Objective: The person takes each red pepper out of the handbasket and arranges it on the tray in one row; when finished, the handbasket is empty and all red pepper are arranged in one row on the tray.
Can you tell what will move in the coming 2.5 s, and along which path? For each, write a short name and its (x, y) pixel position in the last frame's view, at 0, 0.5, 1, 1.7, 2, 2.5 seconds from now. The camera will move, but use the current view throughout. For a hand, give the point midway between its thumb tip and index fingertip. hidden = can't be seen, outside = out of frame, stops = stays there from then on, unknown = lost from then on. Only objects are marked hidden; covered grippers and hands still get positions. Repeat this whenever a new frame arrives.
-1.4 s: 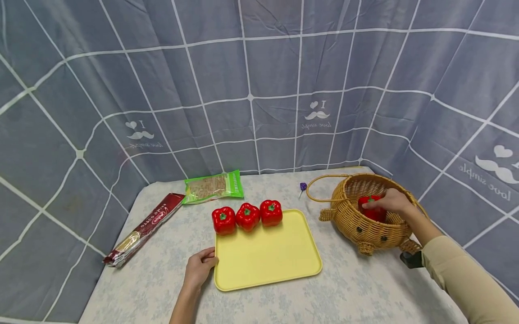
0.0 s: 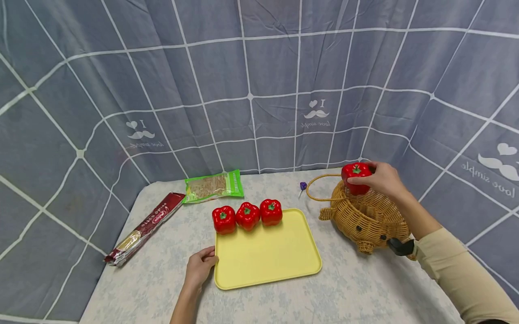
red bell pepper: (356, 177) (335, 173) (320, 179) (303, 195) (298, 199) hidden
right hand: (353, 171) (333, 168) (318, 173) (302, 190) (298, 194) unknown

